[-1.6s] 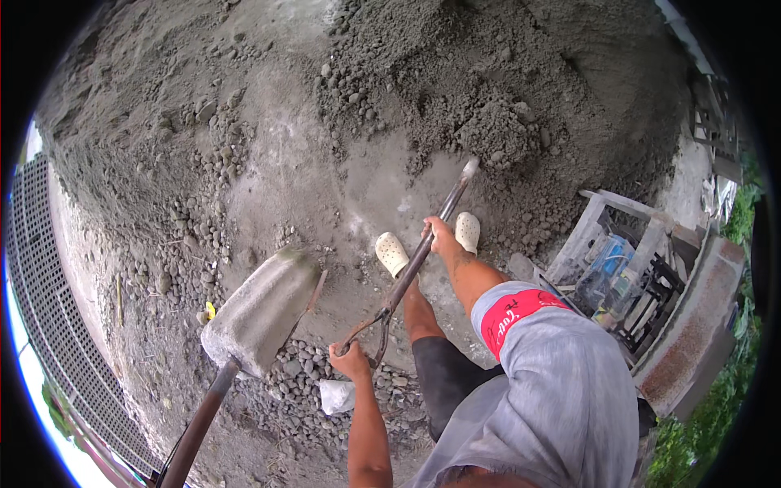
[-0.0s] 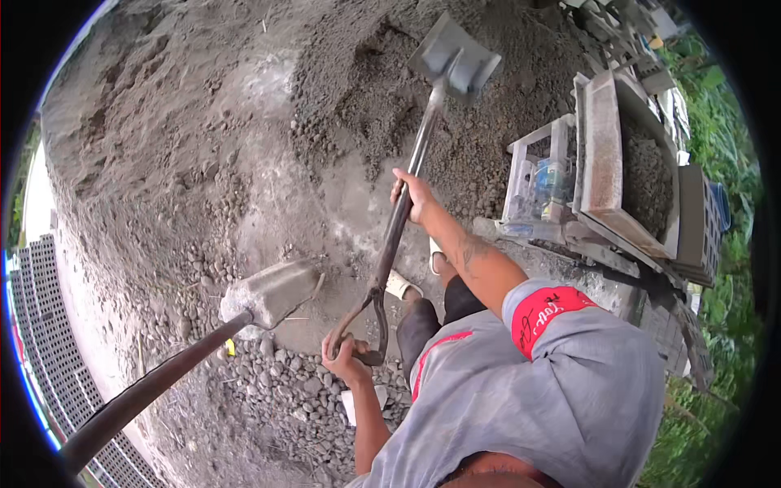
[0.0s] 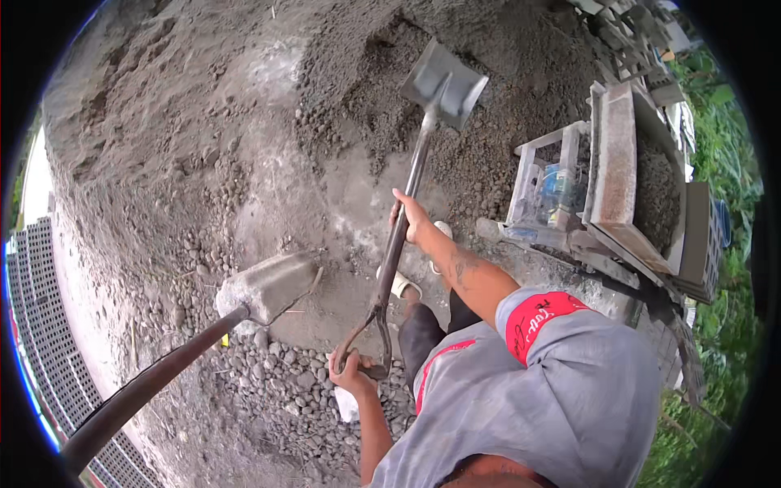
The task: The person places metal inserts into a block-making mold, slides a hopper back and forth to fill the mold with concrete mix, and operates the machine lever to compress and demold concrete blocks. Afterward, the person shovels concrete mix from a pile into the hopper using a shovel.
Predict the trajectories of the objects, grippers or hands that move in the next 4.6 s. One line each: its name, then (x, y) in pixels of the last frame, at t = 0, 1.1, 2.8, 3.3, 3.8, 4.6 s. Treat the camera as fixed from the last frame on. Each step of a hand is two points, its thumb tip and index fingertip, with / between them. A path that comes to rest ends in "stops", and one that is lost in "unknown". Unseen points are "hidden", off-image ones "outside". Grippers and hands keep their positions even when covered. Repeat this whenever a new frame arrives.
square-blade metal shovel with D-handle: (409, 195) (327, 143) hidden (405, 79) (354, 250) (380, 166)
left hand: (349, 351)/(338, 344) (265, 183)/(264, 188) unknown
right hand: (399, 179)/(399, 196) (399, 164)/(401, 170) (699, 79)/(694, 69) (420, 31)/(425, 39) (346, 250)/(350, 254) (372, 162)/(375, 162)

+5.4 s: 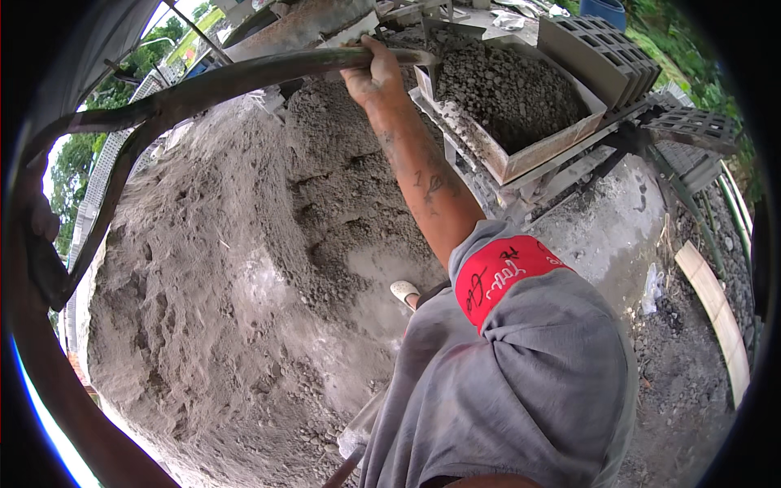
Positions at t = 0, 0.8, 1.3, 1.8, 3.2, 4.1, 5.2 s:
square-blade metal shovel with D-handle: (330, 60) (349, 292) (330, 197) (349, 215) (323, 10) (328, 315) (331, 183)
left hand: (38, 186)/(40, 177) (374, 426)/(371, 426) (319, 276)/(316, 283) (336, 314)/(331, 318) (112, 74)/(103, 87) (322, 432)/(322, 433) (296, 318)/(294, 320)
right hand: (366, 43)/(362, 48) (339, 286)/(345, 289) (330, 186)/(332, 187) (347, 216)/(349, 216) outside (315, 314)/(319, 317) (324, 171)/(328, 172)

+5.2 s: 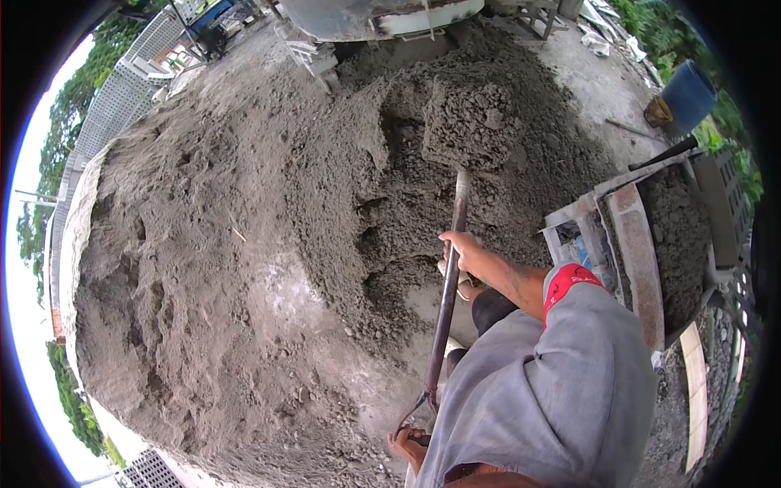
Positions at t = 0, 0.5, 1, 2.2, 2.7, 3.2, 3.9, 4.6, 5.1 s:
square-blade metal shovel with D-handle: (453, 262) (601, 246) (753, 278) (379, 265) (419, 287) (522, 266) (585, 323) (399, 373) (415, 273)
left hand: (401, 427)/(395, 425) (87, 413)/(86, 411) unknown
right hand: (441, 236)/(447, 241) (597, 195)/(575, 188) (722, 178)/(721, 167) (368, 241)/(373, 246) (410, 266)/(414, 268) (530, 229)/(533, 236) (620, 304)/(649, 321) (385, 360)/(391, 367) (411, 257)/(414, 257)

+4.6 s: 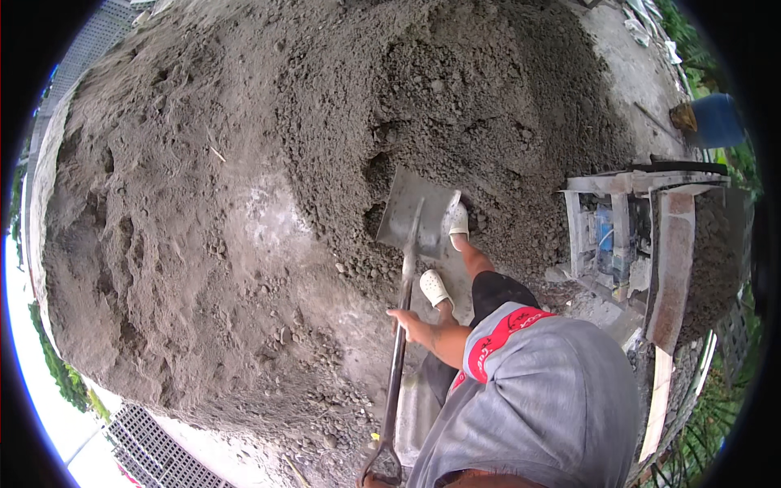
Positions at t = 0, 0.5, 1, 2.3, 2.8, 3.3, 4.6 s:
square-blade metal shovel with D-handle: (402, 327) (434, 219) (473, 210) hidden (693, 340) (608, 236) (630, 220)
left hand: (375, 471)/(375, 468) (389, 354)/(377, 354) (349, 375)/(346, 378) unknown
right hand: (387, 311)/(392, 319) (425, 193)/(429, 194) (469, 183)/(473, 189) unknown

